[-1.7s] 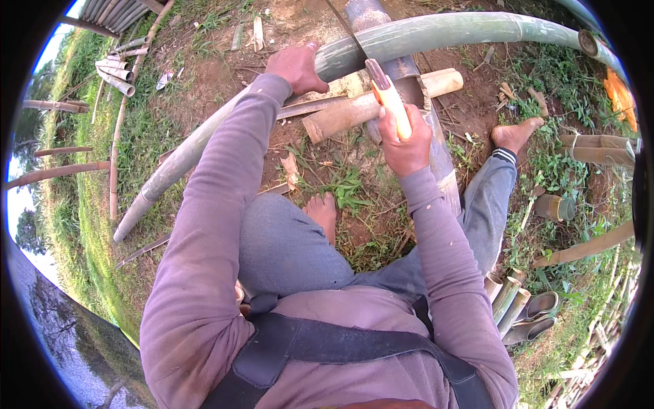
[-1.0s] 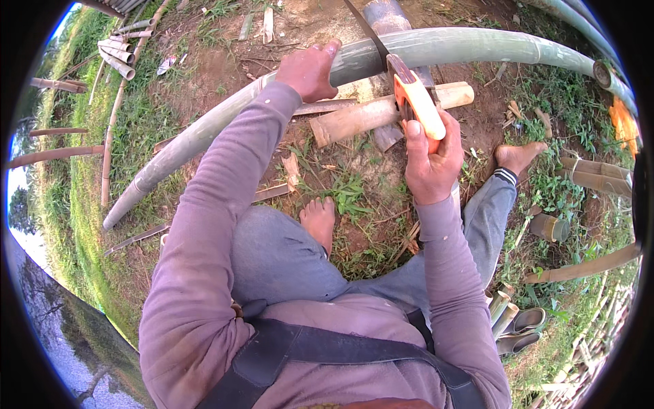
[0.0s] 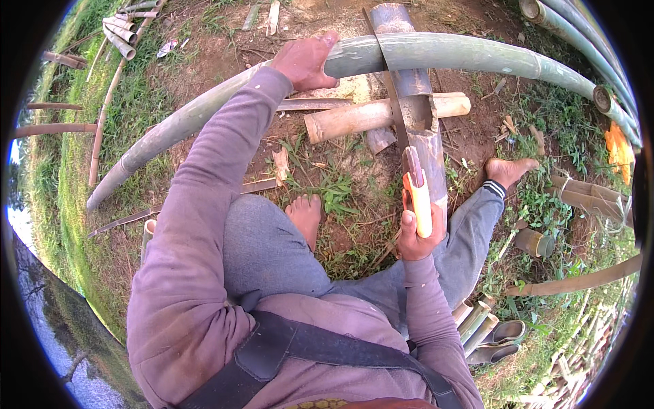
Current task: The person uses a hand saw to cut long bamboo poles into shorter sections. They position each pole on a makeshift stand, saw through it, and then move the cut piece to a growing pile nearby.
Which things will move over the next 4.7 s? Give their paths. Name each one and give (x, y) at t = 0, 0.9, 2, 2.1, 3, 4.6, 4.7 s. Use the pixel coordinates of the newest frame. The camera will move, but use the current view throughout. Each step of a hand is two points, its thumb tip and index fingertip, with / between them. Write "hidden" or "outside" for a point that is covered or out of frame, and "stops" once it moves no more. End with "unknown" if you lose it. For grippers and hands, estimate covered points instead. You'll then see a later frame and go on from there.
hand saw with orange handle: (408, 143) (407, 126) (399, 56) (393, 56) (405, 127) (394, 172) (395, 157)
long green bamboo pole: (356, 56) (345, 42) (352, 37) (347, 36) (344, 32) (331, 33) (330, 31)
left hand: (333, 84)/(330, 45) (324, 64)/(319, 30) (329, 59)/(325, 25) (324, 61)/(321, 22) (319, 57)/(318, 18) (306, 59)/(305, 19) (307, 59)/(305, 18)
right hand: (400, 209)/(416, 200) (411, 191)/(418, 190) (394, 92)/(401, 96) (390, 92)/(399, 95) (393, 198)/(412, 189) (392, 219)/(403, 214) (392, 210)/(403, 205)

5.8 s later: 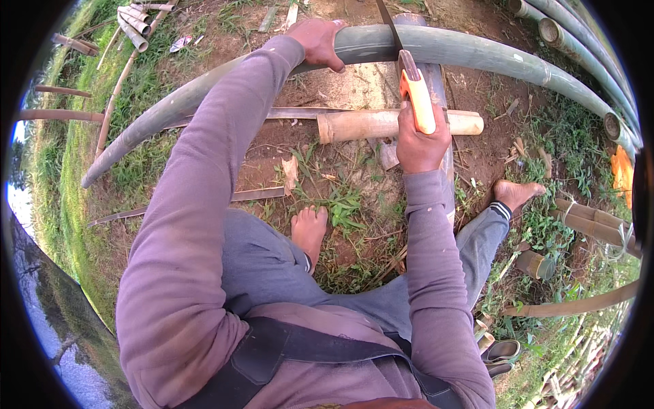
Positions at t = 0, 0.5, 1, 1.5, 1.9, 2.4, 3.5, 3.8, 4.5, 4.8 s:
hand saw with orange handle: (407, 65) (394, 54) (400, 59) (401, 65) (406, 84) (416, 139) (419, 98) (419, 178) (414, 91) (379, 188)
long green bamboo pole: (360, 44) (359, 43) (359, 43) (357, 42) (356, 43) (355, 56) (351, 48) (343, 50) (343, 50) (260, 108)
left hand: (334, 69)/(337, 30) (334, 68)/(339, 32) (332, 69)/(338, 32) (330, 69)/(336, 32) (331, 67)/(336, 33) (330, 80)/(337, 45) (327, 78)/(333, 36) (320, 78)/(325, 35) (322, 74)/(327, 31) (319, 107)/(329, 55)
right hand: (400, 118)/(409, 121) (402, 107)/(408, 110) (399, 111)/(407, 112) (397, 115)/(406, 115) (398, 126)/(406, 128) (408, 197)/(426, 178) (396, 137)/(420, 117) (403, 210)/(424, 189) (387, 133)/(410, 120) (369, 262)/(386, 251)

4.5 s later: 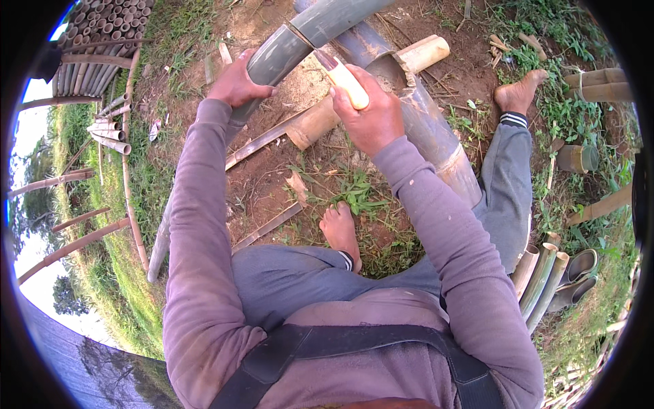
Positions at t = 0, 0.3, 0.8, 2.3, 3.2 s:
hand saw with orange handle: (328, 62) (373, 163) (321, 285) stops
long green bamboo pole: (276, 57) (233, 150) (216, 256) (216, 364) (236, 353)
left hand: (270, 90)/(254, 50) (279, 121)/(264, 71) (284, 212)/(258, 158) (220, 399)/(217, 385) (220, 362)/(228, 361)
right hand: (346, 109)/(362, 84) (401, 236)/(412, 220) (373, 137)/(361, 126) (113, 156)/(122, 162) (247, 350)/(212, 348)

